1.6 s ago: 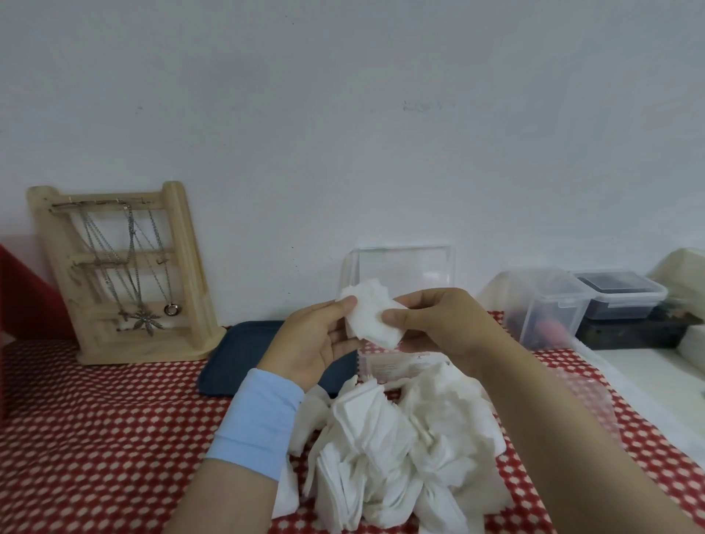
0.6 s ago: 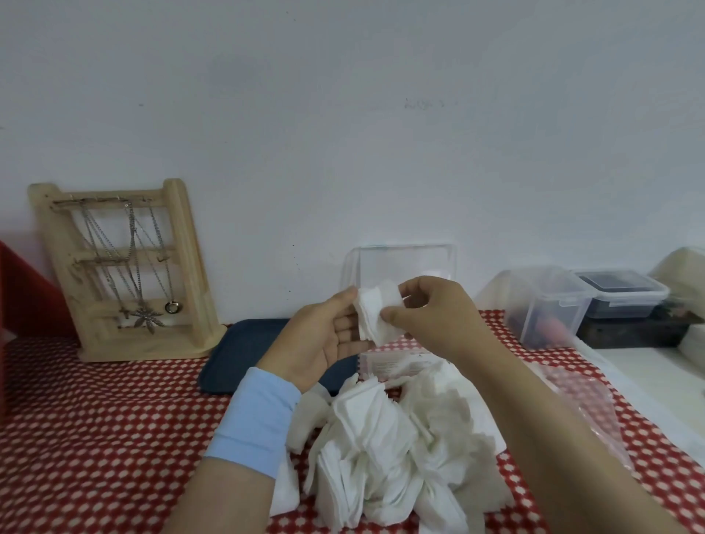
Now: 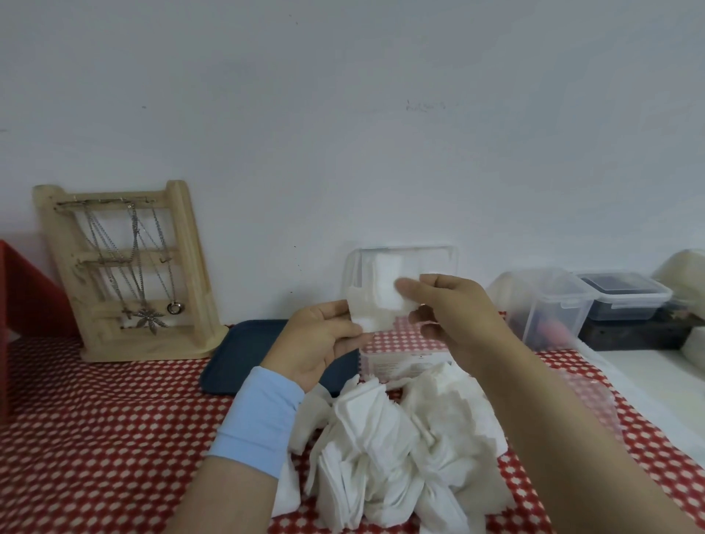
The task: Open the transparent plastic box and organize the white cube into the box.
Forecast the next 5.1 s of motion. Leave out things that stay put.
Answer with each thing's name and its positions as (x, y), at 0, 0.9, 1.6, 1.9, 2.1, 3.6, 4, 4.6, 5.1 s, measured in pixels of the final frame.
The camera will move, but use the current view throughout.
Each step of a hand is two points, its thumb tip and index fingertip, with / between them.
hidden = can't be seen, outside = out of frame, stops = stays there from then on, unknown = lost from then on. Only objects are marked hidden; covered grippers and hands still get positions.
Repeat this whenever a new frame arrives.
white cotton pad stack: (377, 291) (381, 310) (392, 335) (366, 326) (367, 325) hidden hidden hidden hidden
white cotton pad stack: hidden hidden hidden hidden hidden (376, 330) (326, 321) (330, 318) (361, 331)
left hand: (362, 330)/(369, 307) (372, 310)/(375, 295) (353, 330)/(360, 315) (349, 313)/(359, 313) (360, 302)/(363, 299) (357, 327)/(367, 320) (319, 319)/(327, 312) (325, 314)/(334, 311) (350, 320)/(359, 322)
right hand: (395, 284)/(407, 296) (383, 299)/(383, 305) (391, 326)/(401, 313) (368, 308)/(375, 328) (380, 314)/(375, 327) (376, 330)/(377, 331) (357, 343)/(363, 346) (363, 357)/(363, 354) (367, 320)/(371, 324)

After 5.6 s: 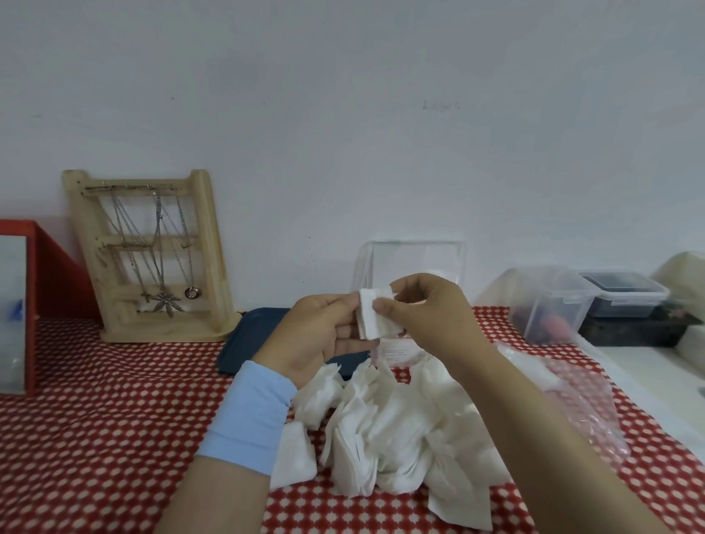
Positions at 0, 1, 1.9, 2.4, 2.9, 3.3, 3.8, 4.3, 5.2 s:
white cotton pad stack: (377, 313) (370, 319) (378, 310) (388, 310) (405, 314) (383, 318) (382, 324) (390, 318) (383, 320)
left hand: (358, 293)/(376, 305) (351, 307)/(364, 307) (378, 309)/(383, 307) (380, 314)/(371, 289) (386, 309)/(388, 301) (374, 306)/(381, 299) (379, 308)/(381, 301) (376, 305)/(380, 301) (382, 302)/(386, 296)
right hand: (378, 300)/(388, 295) (389, 322)/(375, 310) (378, 312)/(391, 308) (389, 307)/(390, 311) (408, 315)/(421, 306) (381, 293)/(393, 315) (383, 320)/(391, 319) (387, 326)/(399, 320) (400, 317)/(395, 326)

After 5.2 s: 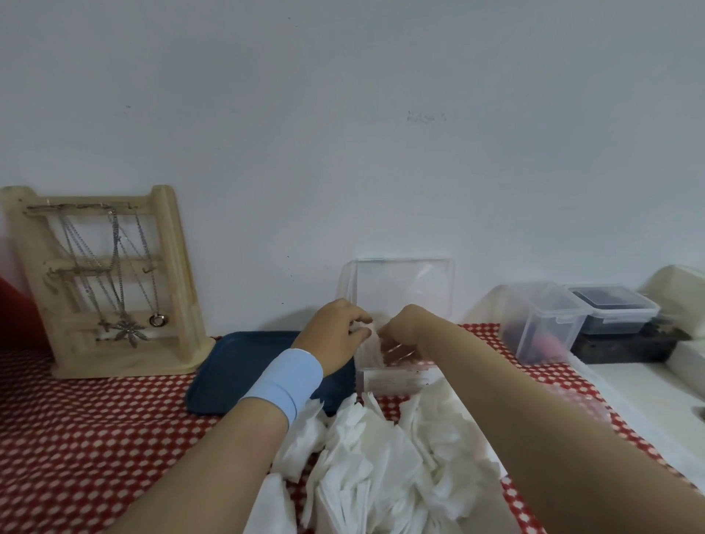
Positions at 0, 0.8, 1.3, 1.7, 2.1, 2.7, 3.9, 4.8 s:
white cotton pad stack: hidden hidden (326, 375) (275, 358) (257, 352) (311, 368) (243, 361) (277, 354)
white square cotton pads: (272, 506) (272, 506) (272, 506) (272, 506) (272, 506) (272, 506) (271, 507) (307, 354)
left hand: (368, 327)/(372, 319) (319, 376)/(335, 375) (317, 372)/(324, 369) (269, 349)/(275, 351) (250, 344)/(256, 348) (298, 358)/(311, 362) (233, 355)/(240, 359) (267, 351)/(276, 353)
right hand: (387, 340)/(382, 351) (362, 403)/(327, 402) (331, 358)/(331, 366) (313, 354)/(309, 354) (301, 427)/(297, 411) (322, 359)/(318, 358) (236, 523)/(224, 476) (307, 353)/(300, 347)

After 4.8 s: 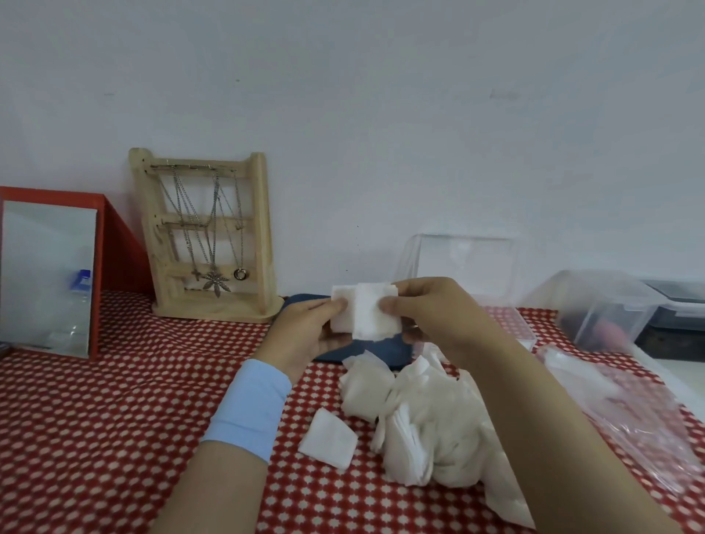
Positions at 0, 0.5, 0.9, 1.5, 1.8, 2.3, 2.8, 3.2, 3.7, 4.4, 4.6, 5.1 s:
white cotton pad stack: (350, 308) (376, 309) (373, 311) (306, 312) (310, 315) (361, 311) (373, 307) (409, 311) (486, 275) (459, 295) (464, 295) (476, 297)
white square cotton pad: (328, 439) (328, 439) (328, 439) (327, 440) (322, 425) hidden hidden hidden hidden hidden hidden hidden
left hand: (343, 303)/(349, 308) (360, 306)/(373, 307) (362, 289)/(374, 306) (313, 315)/(313, 306) (317, 309)/(320, 308) (352, 301)/(362, 306) (356, 289)/(375, 302) (393, 326)/(388, 310) (440, 287)/(436, 281) (434, 306)/(430, 286) (447, 308)/(444, 299) (448, 305)/(441, 281)
right hand: (384, 305)/(377, 300) (379, 302)/(377, 298) (372, 302)/(384, 283) (322, 428)/(309, 396) (315, 422)/(321, 411) (369, 302)/(383, 302) (367, 298)/(392, 287) (393, 309)/(396, 309) (473, 290)/(477, 284) (457, 288)/(454, 310) (456, 303)/(446, 319) (474, 297)/(459, 298)

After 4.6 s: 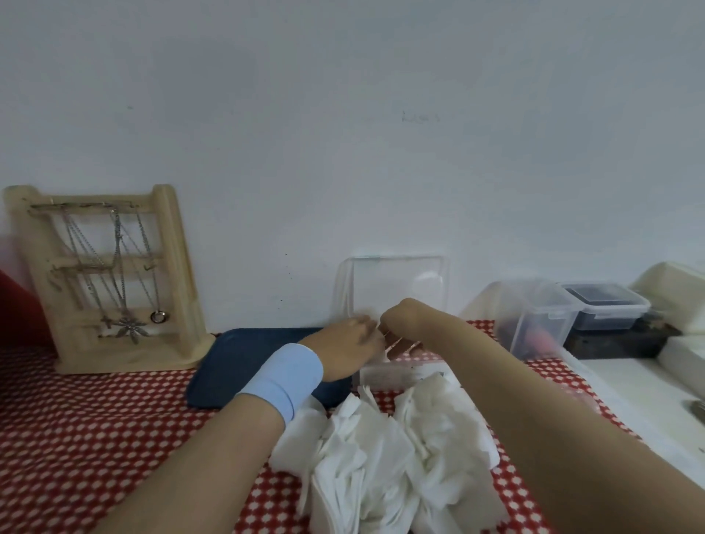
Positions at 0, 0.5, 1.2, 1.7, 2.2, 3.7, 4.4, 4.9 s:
white cotton pad stack: (377, 334) (383, 340) (378, 350) (372, 361) stops
white cotton pad stack: hidden hidden (383, 355) (359, 347) (361, 350) (362, 337) (328, 335) (354, 343)
left hand: (380, 335)/(380, 324) (378, 334)/(373, 307) (397, 342)/(390, 354) (356, 346)/(362, 346) (362, 345)/(367, 346) (358, 347)/(361, 328) (320, 331)/(330, 330) (341, 334)/(352, 339)
right hand: (392, 327)/(384, 344) (408, 321)/(395, 321) (386, 342)/(387, 348) (431, 395)/(398, 395) (396, 330)/(382, 329) (369, 334)/(372, 333) (352, 377)/(348, 375) (365, 328)/(359, 302)

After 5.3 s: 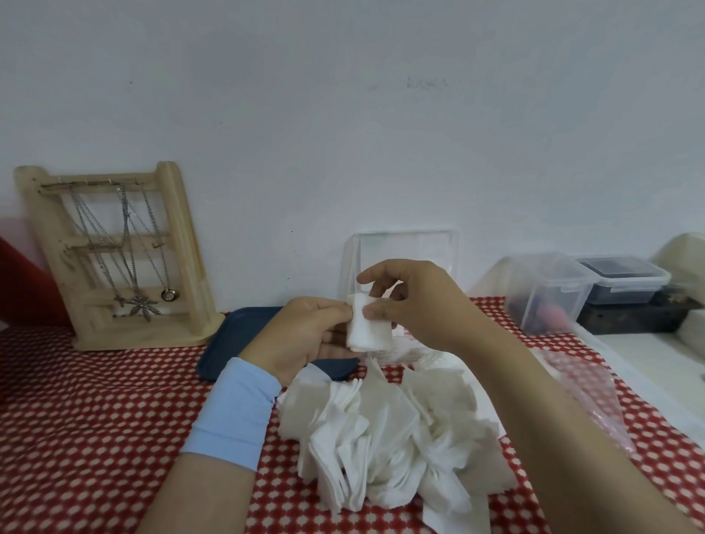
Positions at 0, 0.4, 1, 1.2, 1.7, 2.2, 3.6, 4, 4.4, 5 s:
white cotton pad stack: (369, 323) (330, 321) (326, 310) (338, 313) (367, 315) (360, 310) (356, 307) (340, 295) (348, 298) (359, 307)
left hand: (352, 309)/(365, 317) (327, 324)/(325, 312) (323, 309)/(323, 302) (338, 312)/(342, 305) (371, 307)/(379, 308) (354, 298)/(362, 303) (351, 307)/(358, 306) (330, 294)/(338, 296) (337, 293)/(352, 294) (357, 312)/(362, 305)
right hand: (367, 310)/(359, 280) (362, 335)/(388, 341) (373, 303)/(372, 314) (380, 290)/(374, 303) (366, 286)/(373, 295) (373, 291)/(375, 274) (364, 291)/(388, 281) (360, 313)/(370, 317) (365, 295)/(372, 311) (368, 280)/(374, 274)

